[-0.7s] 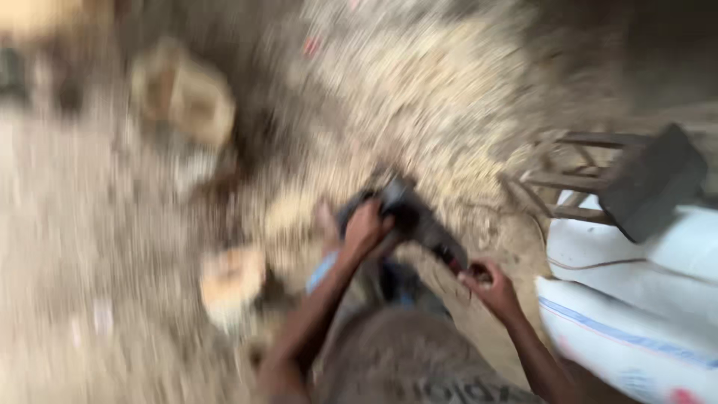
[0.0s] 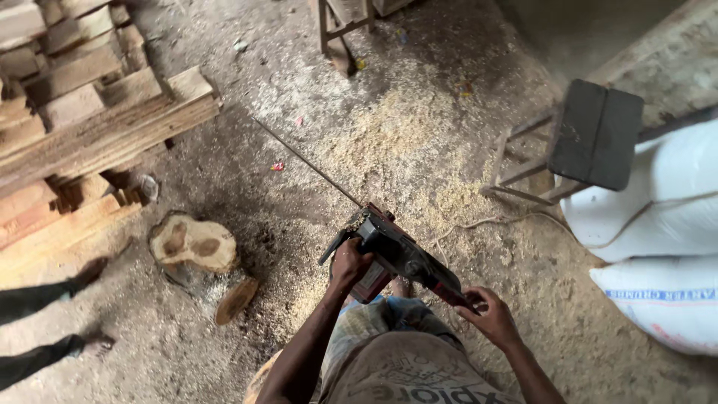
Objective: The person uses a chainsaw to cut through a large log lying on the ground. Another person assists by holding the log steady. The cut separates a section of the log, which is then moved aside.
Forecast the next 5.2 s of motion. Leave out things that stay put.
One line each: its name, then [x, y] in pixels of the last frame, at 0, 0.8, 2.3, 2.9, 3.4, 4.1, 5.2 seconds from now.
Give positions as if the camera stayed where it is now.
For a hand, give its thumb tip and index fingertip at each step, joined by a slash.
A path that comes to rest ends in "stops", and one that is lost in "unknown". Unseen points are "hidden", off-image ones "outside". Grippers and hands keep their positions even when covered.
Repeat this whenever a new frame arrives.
red and black chainsaw: [384, 247] [424, 248] [618, 161] [619, 152] [625, 154] [631, 150] [620, 163]
left hand: [370, 255]/[363, 246] [404, 245]/[398, 238] [609, 157]/[597, 152] [610, 147]/[597, 144] [621, 150]/[605, 145] [625, 150]/[610, 148] [504, 192]/[511, 190]
right hand: [458, 308]/[465, 292] [471, 344]/[491, 335] [557, 338]/[554, 346] [558, 320]/[553, 329] [580, 293]/[574, 303] [579, 274]/[572, 282] [531, 339]/[524, 342]

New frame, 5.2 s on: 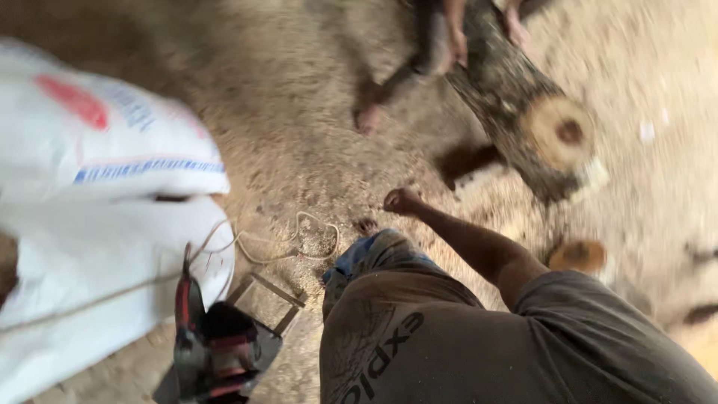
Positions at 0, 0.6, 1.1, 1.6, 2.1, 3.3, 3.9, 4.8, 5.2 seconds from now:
left hand: [334, 345]/[320, 341] [302, 273]/[299, 265] [372, 284]/[369, 278] [444, 283]/[439, 272] [442, 271]/[433, 265] [496, 285]/[492, 277] [508, 287]/[501, 279] [498, 283]/[492, 275] [499, 282]/[494, 274]
right hand: [373, 207]/[376, 204] [464, 308]/[463, 310] [489, 360]/[483, 359] [553, 375]/[548, 375] outside outside outside outside outside

